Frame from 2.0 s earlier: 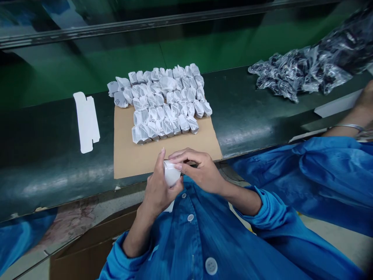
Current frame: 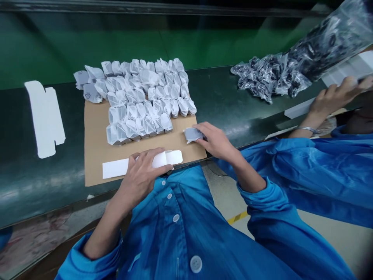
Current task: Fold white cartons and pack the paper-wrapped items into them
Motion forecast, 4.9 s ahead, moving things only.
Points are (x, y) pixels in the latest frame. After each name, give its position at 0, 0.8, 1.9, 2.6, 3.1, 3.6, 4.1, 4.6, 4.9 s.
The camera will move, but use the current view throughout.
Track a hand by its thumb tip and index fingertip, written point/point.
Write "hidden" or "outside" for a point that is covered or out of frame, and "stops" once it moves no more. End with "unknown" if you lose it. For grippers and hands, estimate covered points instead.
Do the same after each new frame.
white carton: (140, 165) (144, 170) (219, 122) (219, 122) (219, 122) (219, 122) (219, 122) (219, 122) hidden
white carton: (46, 118) (46, 118) (157, 167) (168, 172) (178, 169) (166, 157) (152, 179) (156, 181) (157, 181)
left hand: (155, 169)/(170, 168) (165, 172)/(178, 162) (122, 176)/(118, 162) (137, 181)/(138, 171) (145, 174)/(148, 168) (153, 186)/(125, 151) (162, 174)/(153, 161) (168, 172)/(130, 143) (167, 173)/(146, 144)
right hand: (196, 143)/(190, 131) (173, 155)/(171, 141) (155, 174)/(139, 164) (168, 185)/(153, 162) (171, 183)/(161, 164) (169, 169)/(167, 146) (166, 143)/(160, 143) (155, 162)/(150, 160) (156, 161)/(151, 161)

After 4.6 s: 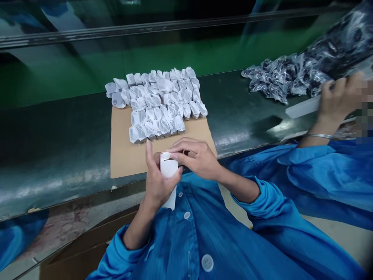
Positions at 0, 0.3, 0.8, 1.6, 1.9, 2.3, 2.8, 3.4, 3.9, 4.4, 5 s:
white carton: (170, 177) (170, 177) (171, 182) (169, 183) (148, 164) (156, 167) (152, 163) (147, 161) (151, 158) stops
paper-wrapped item: (180, 124) (180, 124) (180, 124) (180, 124) (180, 124) (179, 124) (193, 131) (204, 133) (201, 140) (194, 147) (190, 146)
left hand: (181, 167)/(150, 141) (181, 169)/(163, 141) (179, 172)/(166, 147) (179, 167)/(162, 147) (127, 152)/(118, 145) (168, 171)/(171, 157) (171, 162)/(167, 144) (165, 160)/(179, 157) (181, 142)/(178, 134) (186, 152)/(181, 147) (94, 139)/(87, 134)
right hand: (172, 156)/(167, 155) (172, 155)/(168, 155) (176, 174)/(169, 165) (175, 165)/(165, 157) (172, 179)/(165, 162) (180, 130)/(178, 125) (199, 138)/(195, 130) (210, 125)/(208, 126) (207, 145)/(199, 130) (203, 153)/(191, 139) (192, 152)/(186, 142)

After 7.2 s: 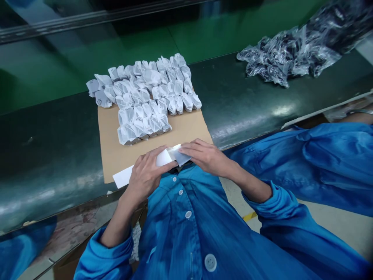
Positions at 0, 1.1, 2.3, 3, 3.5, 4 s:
white carton: (146, 166) (142, 171) (139, 192) (234, 121) (252, 115) hidden
paper-wrapped item: (181, 156) (173, 157) hidden hidden hidden hidden
left hand: (163, 166)/(175, 163) (162, 167)/(176, 166) (168, 175)/(156, 150) (169, 157)/(159, 140) (0, 147)/outside (5, 144)/(10, 143)
right hand: (191, 155)/(177, 151) (185, 161)/(170, 155) (172, 181)/(156, 175) (237, 97)/(228, 89) (204, 129)/(198, 124) (138, 160)/(120, 160)

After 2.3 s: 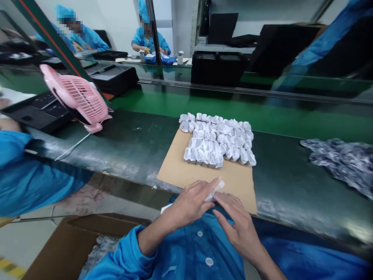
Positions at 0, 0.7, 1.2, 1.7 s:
white carton: (191, 199) (291, 195) (315, 200) hidden
left hand: (212, 202)/(220, 178) (220, 189)/(217, 172) (132, 126)/(128, 125) (129, 125)/(131, 125)
right hand: (215, 209)/(210, 195) (299, 176)/(289, 166) (256, 184)/(251, 178) (196, 176)/(188, 169)

